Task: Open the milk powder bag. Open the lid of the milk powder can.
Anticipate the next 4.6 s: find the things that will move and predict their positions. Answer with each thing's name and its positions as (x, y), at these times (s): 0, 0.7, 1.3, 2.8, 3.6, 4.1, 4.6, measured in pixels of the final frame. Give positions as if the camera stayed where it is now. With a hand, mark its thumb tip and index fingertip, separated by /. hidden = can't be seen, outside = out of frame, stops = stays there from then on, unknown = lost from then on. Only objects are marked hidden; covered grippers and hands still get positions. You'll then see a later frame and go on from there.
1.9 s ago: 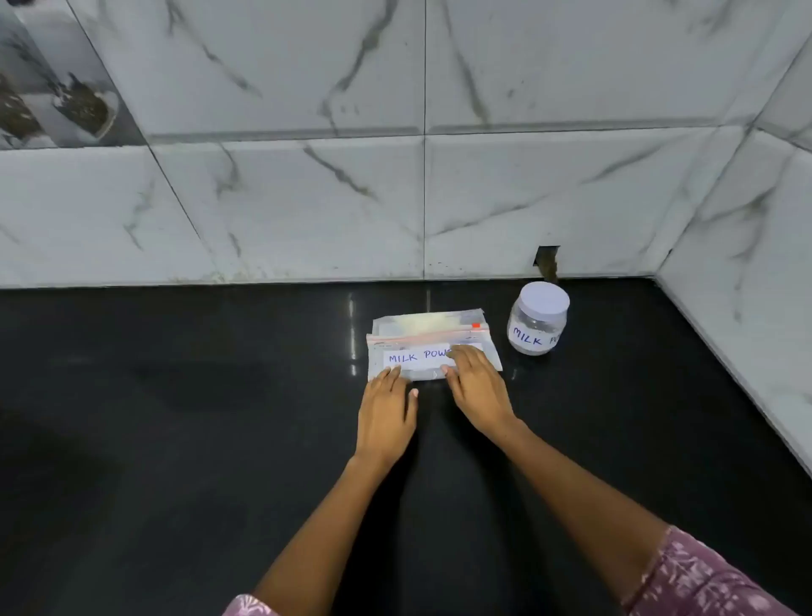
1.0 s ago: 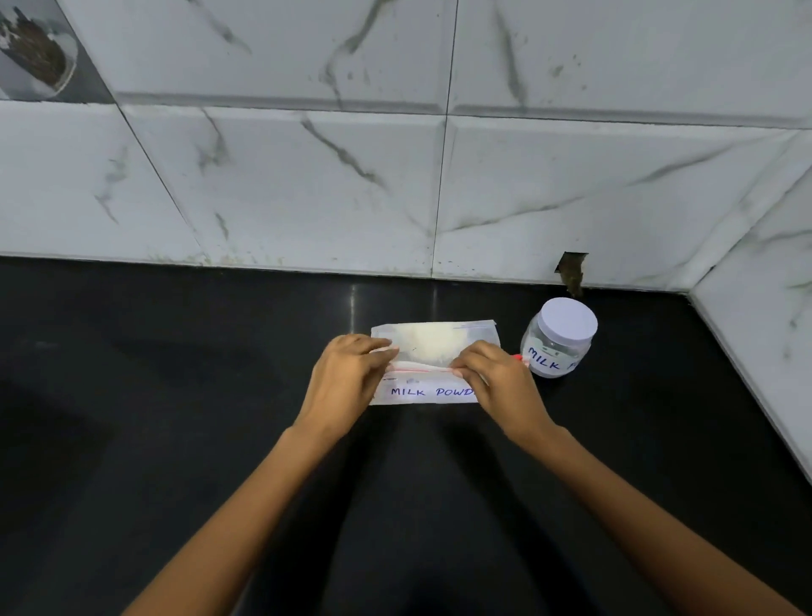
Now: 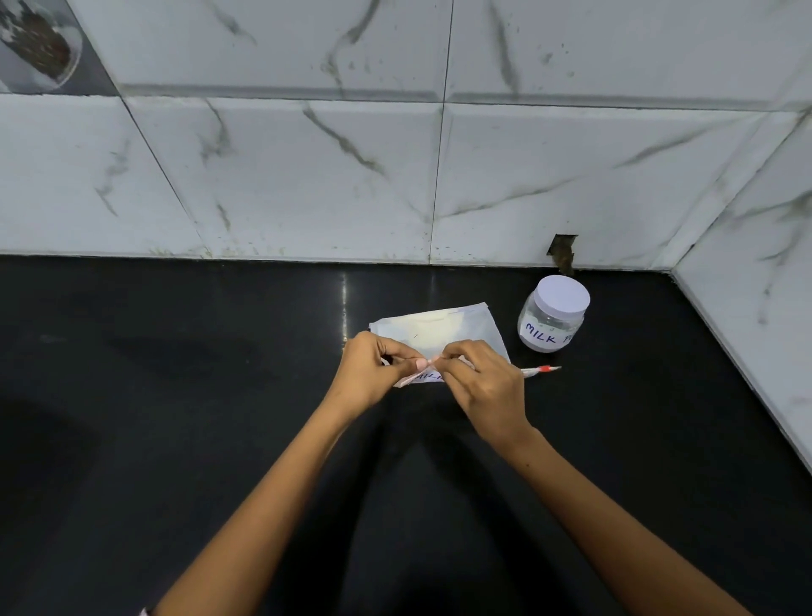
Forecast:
clear zip bag labelled milk powder: (438, 338) (446, 338) (445, 345) (444, 376) stops
small clear jar labelled milk: (549, 321) (549, 321) (549, 321) (549, 321) (578, 371) (587, 390) (586, 386)
round white jar lid: (562, 295) (562, 295) (562, 295) (562, 295) (591, 344) (599, 360) (597, 361)
left hand: (426, 363)/(429, 361) (420, 365)/(417, 356) (415, 376)/(428, 363) (521, 389)/(522, 372) (604, 372)/(596, 319) (617, 380)/(591, 340) (580, 378)/(597, 330)
right hand: (442, 357)/(443, 359) (439, 363)/(442, 357) (443, 387)/(448, 372) (556, 358)/(585, 348) (563, 380)/(595, 339) (560, 397)/(598, 357) (557, 400)/(600, 357)

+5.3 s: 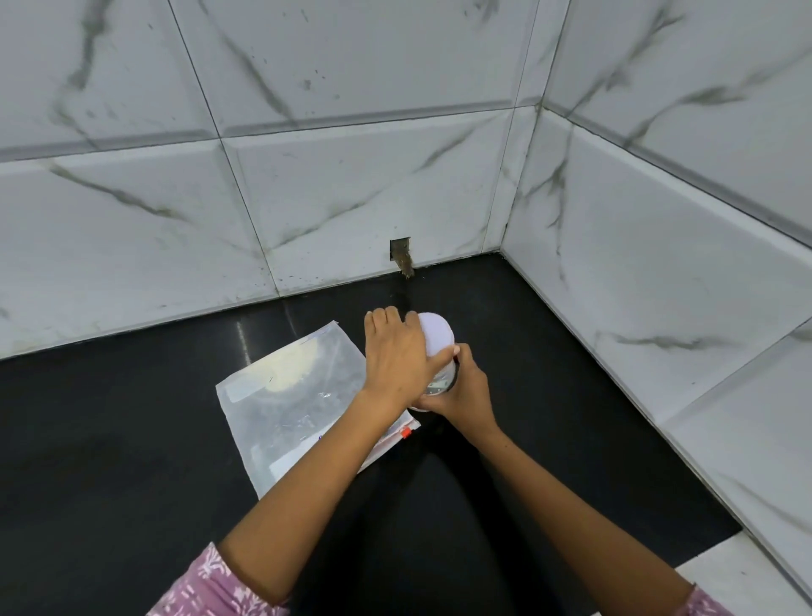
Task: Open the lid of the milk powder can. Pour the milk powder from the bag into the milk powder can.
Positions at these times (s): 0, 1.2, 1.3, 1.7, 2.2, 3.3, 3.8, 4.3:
clear zip bag labelled milk powder: (308, 406) (308, 404) (307, 406) (299, 369) (267, 323) (266, 367) (296, 361) (277, 345)
small clear jar labelled milk: (438, 377) (400, 385) (400, 385) (400, 385) (400, 385) (400, 385) (413, 379) (282, 466)
round white jar lid: (433, 334) (433, 486) stops
left hand: (454, 342)/(409, 316) (333, 490)/(329, 458) (325, 484)/(325, 458) (239, 405)/(266, 401) (140, 325)/(193, 290) (314, 301)/(324, 303) (301, 300)/(308, 301) (257, 269)/(263, 271)
right hand: (402, 399)/(438, 350) (396, 481)/(387, 440) (373, 469)/(368, 452) (336, 371)/(334, 368) (303, 304)/(287, 275) (337, 302)/(335, 288) (409, 383)/(420, 379) (296, 453)/(297, 447)

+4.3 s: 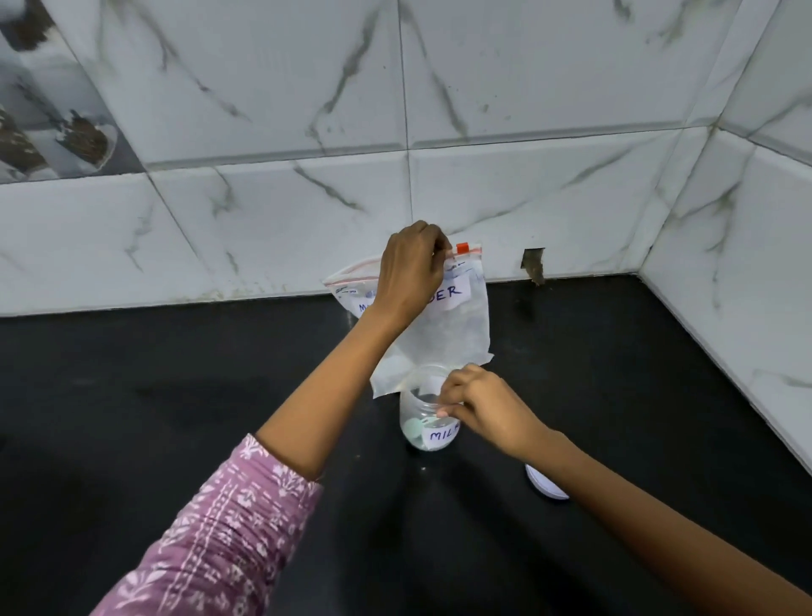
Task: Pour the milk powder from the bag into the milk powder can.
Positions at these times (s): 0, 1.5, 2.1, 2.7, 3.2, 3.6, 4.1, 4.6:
clear zip bag labelled milk powder: (425, 320) (475, 344) (470, 343) (468, 342) (470, 303) (460, 288) (459, 298) (481, 301)
small clear jar labelled milk: (429, 410) (393, 409) stops
left hand: (437, 249)/(440, 252) (396, 291)/(396, 296) (382, 300)/(383, 301) (379, 302)/(381, 302) (377, 287)/(374, 279) (367, 318)/(371, 310) (357, 332)/(360, 337) (370, 328)/(370, 328)
right hand: (438, 405)/(437, 403) (567, 314)/(568, 310) (563, 315)/(561, 311) (531, 344)/(539, 320) (531, 325)/(530, 316) (532, 311)/(530, 303) (551, 320)/(524, 325) (537, 397)/(537, 390)

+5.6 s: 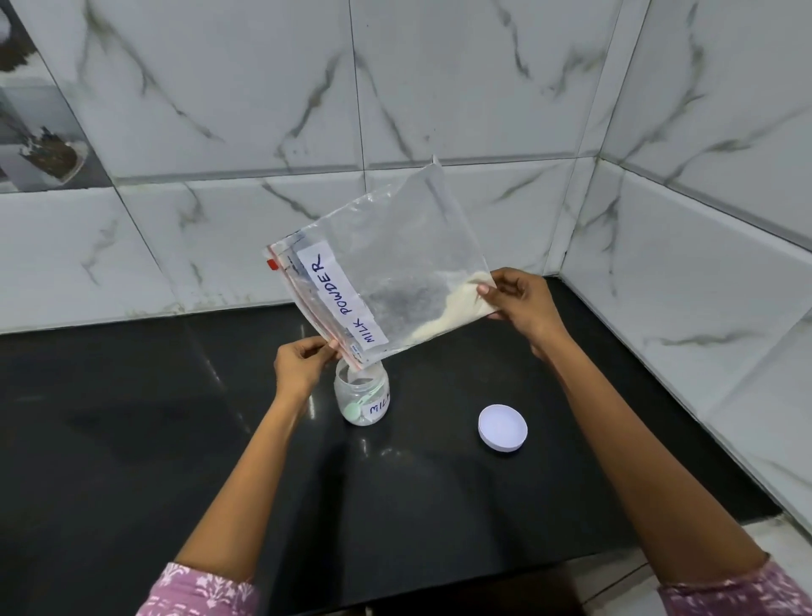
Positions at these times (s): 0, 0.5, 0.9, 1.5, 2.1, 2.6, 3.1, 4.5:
clear zip bag labelled milk powder: (386, 269) (381, 276) (372, 282) (376, 288) (375, 288) (360, 282) stops
left hand: (336, 342)/(340, 342) (342, 359)/(340, 357) (340, 366)/(338, 367) (339, 367)/(337, 365) (337, 365)/(334, 364) (329, 364)/(313, 365) (319, 363)/(317, 362) (321, 366)/(320, 363)
right hand: (479, 287)/(476, 284) (472, 279)/(474, 283) (465, 278)/(465, 278) (468, 269)/(466, 278) (457, 288)/(464, 287) (443, 269)/(446, 269) (442, 257)/(446, 259) (458, 270)/(460, 268)

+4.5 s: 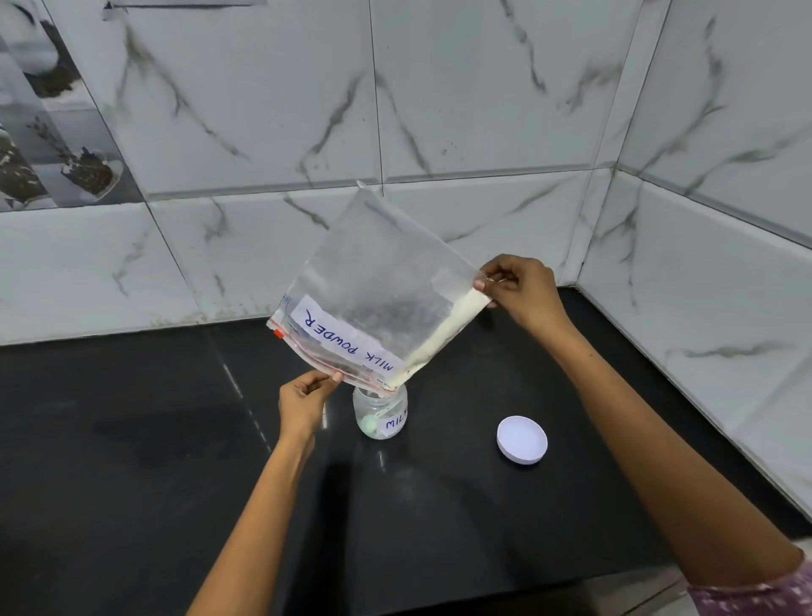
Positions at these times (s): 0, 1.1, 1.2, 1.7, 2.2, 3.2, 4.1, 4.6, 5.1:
clear zip bag labelled milk powder: (377, 292) (358, 296) (357, 301) (360, 300) (363, 306) (368, 305) (350, 326) (355, 333) (352, 353)
left hand: (342, 375)/(341, 372) (341, 384)/(345, 375) (342, 385)/(345, 376) (342, 384)/(346, 378) (343, 387)/(346, 378) (344, 387)/(347, 380) (342, 396)/(345, 390) stops
right hand: (478, 282)/(480, 279) (448, 255)/(451, 248) (442, 259)/(443, 252) (442, 253)/(451, 245) (456, 286)/(461, 272) (422, 357)/(426, 346) (400, 353)/(401, 348) (404, 359)/(405, 355) (403, 356)/(410, 344)

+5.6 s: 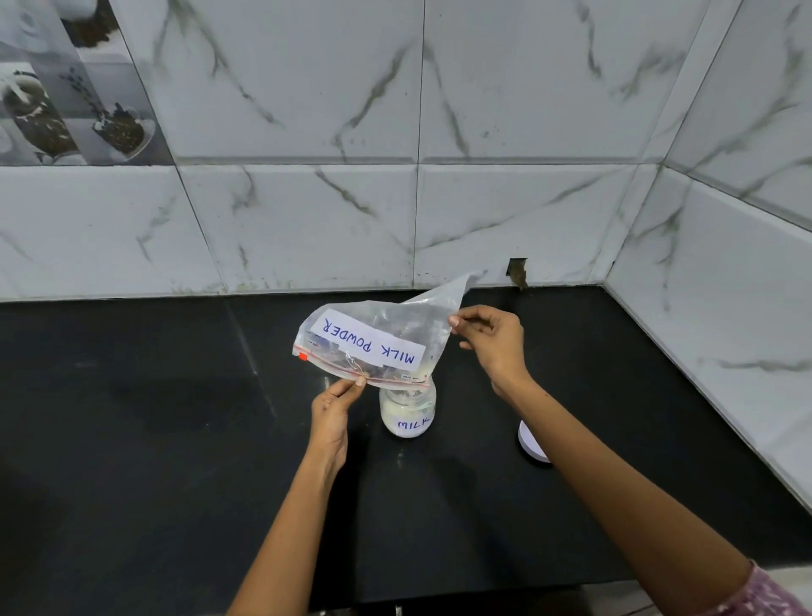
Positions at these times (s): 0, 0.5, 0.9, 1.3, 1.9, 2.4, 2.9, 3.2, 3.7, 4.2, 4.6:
clear zip bag labelled milk powder: (381, 337) (378, 338) (368, 349) (370, 349) (366, 347) (366, 348) (368, 353) (369, 355) (380, 347) (378, 349) (370, 355)
left hand: (368, 380)/(373, 369) (367, 378)/(371, 370) (364, 374)/(371, 366) (361, 373)/(370, 360) (361, 374)/(362, 360) (376, 364)/(376, 348) (366, 389)/(364, 374) (363, 383)/(362, 383) (368, 386)/(367, 388) (364, 387)/(363, 389) (362, 386)/(361, 382)
right hand: (449, 321)/(451, 318) (431, 360)/(433, 353) (428, 364)/(432, 360) (426, 365)/(430, 361) (424, 368)/(428, 364) (423, 366)/(428, 364) (429, 369)/(432, 366) (430, 373)/(435, 366) (439, 312)/(442, 300) (426, 361)/(426, 340) (426, 379)/(430, 374)

